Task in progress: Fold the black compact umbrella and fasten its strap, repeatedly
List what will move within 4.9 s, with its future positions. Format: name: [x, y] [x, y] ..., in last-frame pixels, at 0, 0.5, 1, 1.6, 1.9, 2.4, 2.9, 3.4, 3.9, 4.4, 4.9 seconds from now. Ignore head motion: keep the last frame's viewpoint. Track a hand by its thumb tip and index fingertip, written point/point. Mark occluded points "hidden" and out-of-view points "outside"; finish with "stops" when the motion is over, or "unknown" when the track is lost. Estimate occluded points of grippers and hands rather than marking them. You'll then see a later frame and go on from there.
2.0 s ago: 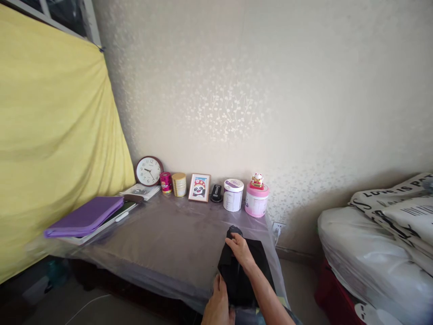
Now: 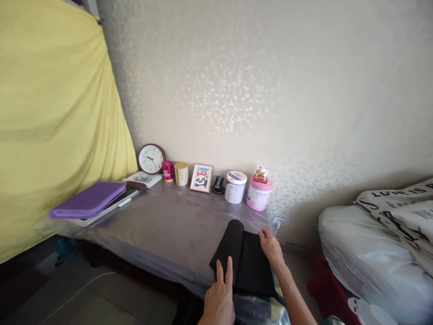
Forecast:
black compact umbrella: [239, 258] [239, 259] [234, 256] [233, 259] [233, 258] [232, 257] [234, 256] [239, 258] [237, 255] [232, 256] [231, 259]
left hand: [221, 300]/[230, 259] [220, 304]/[229, 260] [222, 313]/[228, 265] [223, 290]/[226, 270] [223, 299]/[233, 260] [219, 297]/[228, 260] [218, 301]/[227, 258] [220, 295]/[226, 258] [219, 297]/[224, 258] [219, 297]/[224, 267] [220, 293]/[224, 266]
right hand: [259, 233]/[258, 231] [257, 248]/[256, 251] unknown

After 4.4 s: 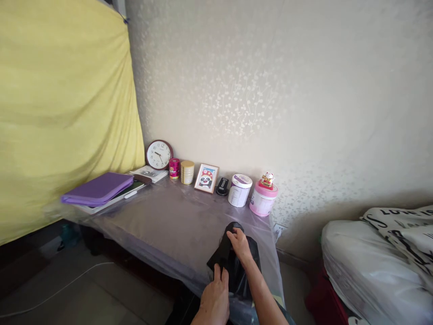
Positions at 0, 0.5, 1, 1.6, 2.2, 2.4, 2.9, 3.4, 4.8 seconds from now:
left hand: [218, 298]/[225, 269] [220, 294]/[225, 268] [216, 291]/[230, 262] [214, 292]/[224, 261] [217, 293]/[222, 260] [218, 294]/[222, 260] [217, 297]/[222, 260] [216, 298]/[223, 263] [212, 304]/[226, 260]
right hand: [229, 231]/[230, 228] [225, 236]/[221, 236] [227, 247]/[221, 245] [234, 226]/[229, 223] [264, 250]/[260, 252] [260, 254]/[257, 258] [248, 241]/[244, 242] [231, 233]/[231, 230] [228, 241]/[222, 238]

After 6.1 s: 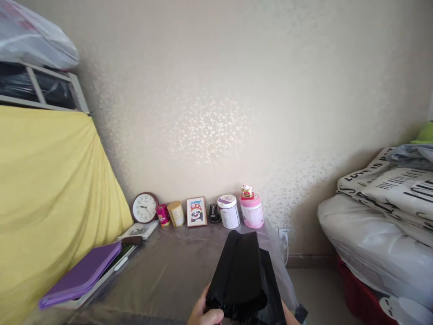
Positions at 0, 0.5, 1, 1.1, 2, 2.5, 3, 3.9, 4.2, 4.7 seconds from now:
black compact umbrella: [242, 275] [237, 279] [244, 287] [245, 288] [243, 286] [241, 292] stops
left hand: [224, 309]/[218, 281] [229, 322]/[221, 289] outside/[221, 295] outside/[221, 295] outside/[222, 293] outside/[222, 294] outside/[221, 293] [229, 308]/[227, 302] [233, 317]/[221, 299] outside/[236, 294]

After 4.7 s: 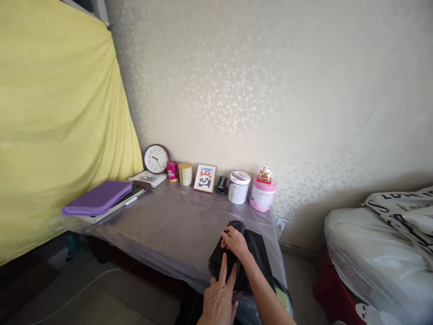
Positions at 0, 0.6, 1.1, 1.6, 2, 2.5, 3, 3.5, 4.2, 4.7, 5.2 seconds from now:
left hand: [228, 301]/[237, 262] [221, 301]/[230, 261] [227, 295]/[225, 257] [226, 292]/[226, 257] [226, 295]/[226, 258] [226, 297]/[226, 260] [226, 293]/[222, 263] [229, 293]/[234, 260] [223, 295]/[229, 259] stops
right hand: [223, 233]/[222, 231] [225, 242]/[220, 243] [231, 221]/[228, 223] [268, 246]/[264, 247] [259, 244]/[257, 250] [235, 230]/[234, 229] [228, 231]/[226, 233] [224, 235]/[221, 244] [230, 235]/[225, 233] [240, 219]/[237, 220] [263, 242]/[258, 247]

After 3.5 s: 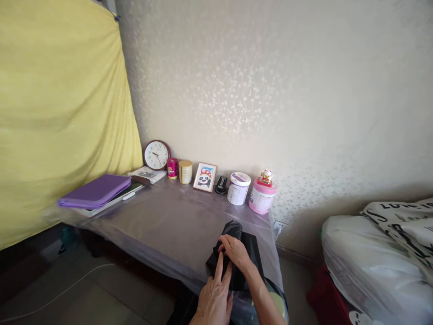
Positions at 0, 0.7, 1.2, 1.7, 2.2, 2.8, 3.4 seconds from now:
left hand: [225, 296]/[231, 262] [219, 297]/[226, 261] [219, 297]/[226, 261] [219, 294]/[224, 261] [219, 293]/[224, 261] [219, 293]/[224, 266] [220, 290]/[220, 266]
right hand: [222, 237]/[219, 246] [229, 237]/[223, 234] [239, 221]/[235, 221] [261, 245]/[256, 250] [249, 241]/[247, 240] [229, 233]/[230, 229] [221, 239]/[220, 237]

